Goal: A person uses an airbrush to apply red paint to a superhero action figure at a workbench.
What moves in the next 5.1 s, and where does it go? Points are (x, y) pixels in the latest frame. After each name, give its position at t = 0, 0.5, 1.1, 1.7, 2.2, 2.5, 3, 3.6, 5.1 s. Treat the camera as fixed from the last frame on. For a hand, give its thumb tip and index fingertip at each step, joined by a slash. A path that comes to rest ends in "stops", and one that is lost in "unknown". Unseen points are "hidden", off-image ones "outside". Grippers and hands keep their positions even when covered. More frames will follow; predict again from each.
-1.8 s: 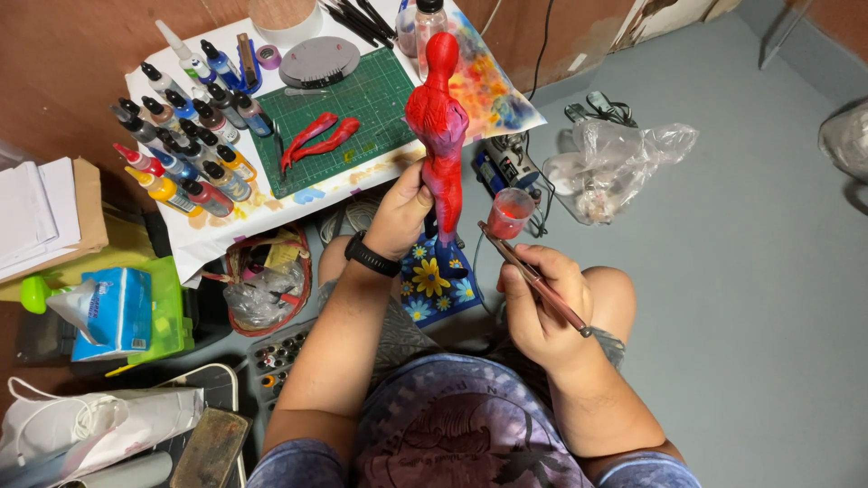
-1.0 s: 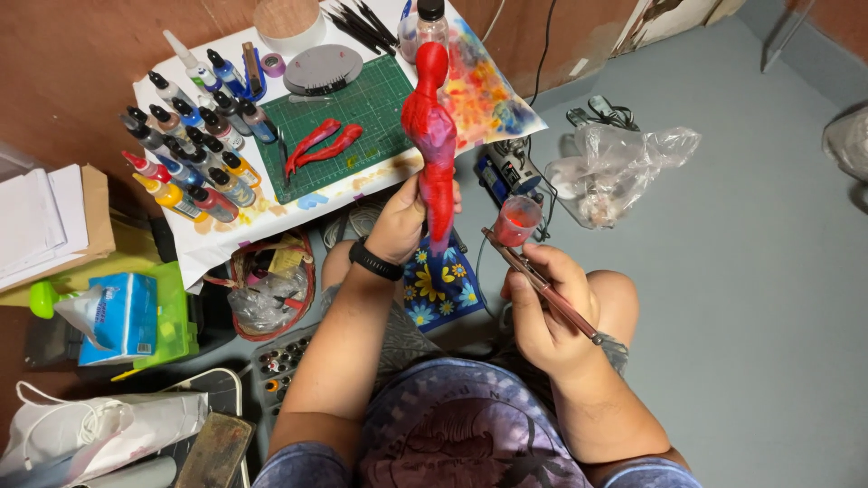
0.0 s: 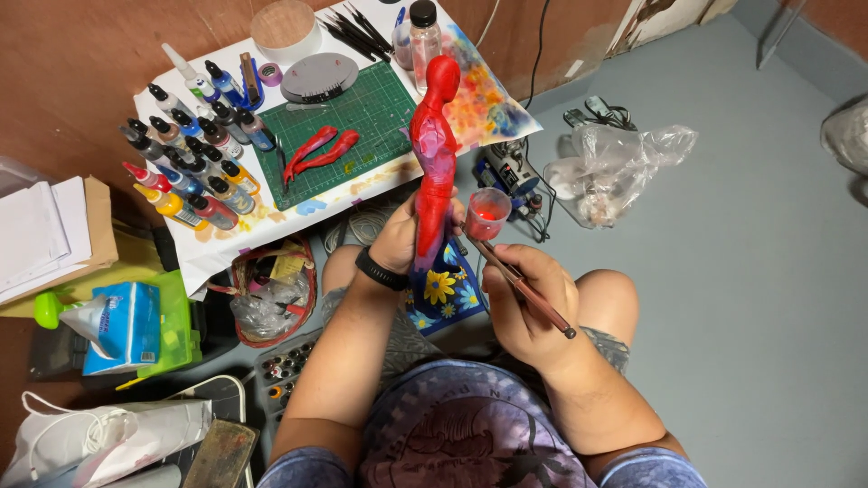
red and blue superhero figure: (437, 174) (432, 166) (416, 158) (398, 167) (415, 179) (437, 173) (438, 158) (443, 168) (425, 168)
airbrush with red paint cup: (513, 278) (515, 276) (521, 270) (538, 259) (552, 255) (558, 254) (536, 256) (525, 258) (525, 267)
left hand: (432, 204)/(458, 191) (425, 194)/(451, 179) (404, 177)/(435, 168) (403, 212)/(431, 179) (430, 228)/(439, 184) (433, 216)/(435, 183) (419, 196)/(429, 167) (424, 197)/(433, 167) (414, 194)/(423, 164)
right hand: (495, 268)/(502, 253) (499, 270)/(507, 249) (510, 266)/(514, 247) (528, 255)/(535, 237) (540, 250)/(547, 232) (542, 248)/(550, 229) (524, 250)/(530, 230) (511, 254)/(521, 238) (513, 262)/(519, 241)

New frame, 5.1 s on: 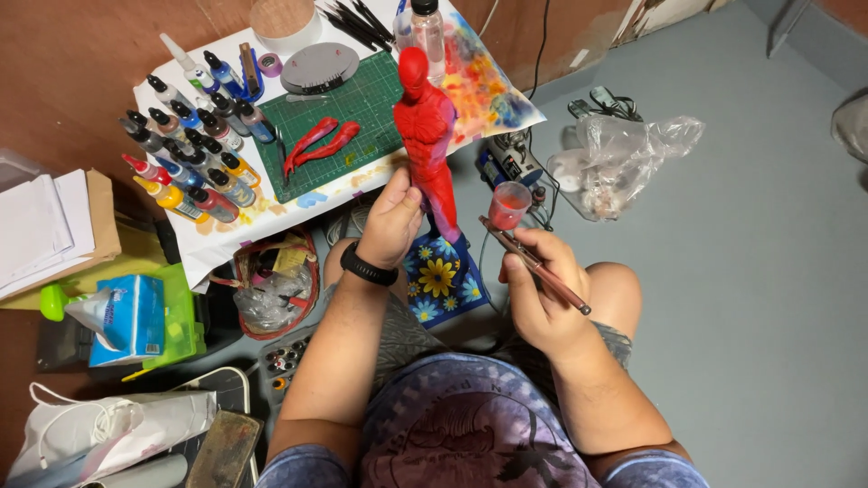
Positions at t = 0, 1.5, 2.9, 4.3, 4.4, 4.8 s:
red and blue superhero figure: (427, 159) (428, 156) (331, 72) outside stops
airbrush with red paint cup: (528, 259) (520, 261) (521, 280) (518, 274) stops
left hand: (416, 185)/(425, 154) (414, 185)/(423, 152) (341, 113)/(335, 84) outside outside outside
right hand: (516, 254)/(521, 232) (505, 256)/(514, 243) (511, 277)/(505, 262) (507, 274)/(496, 269) stops

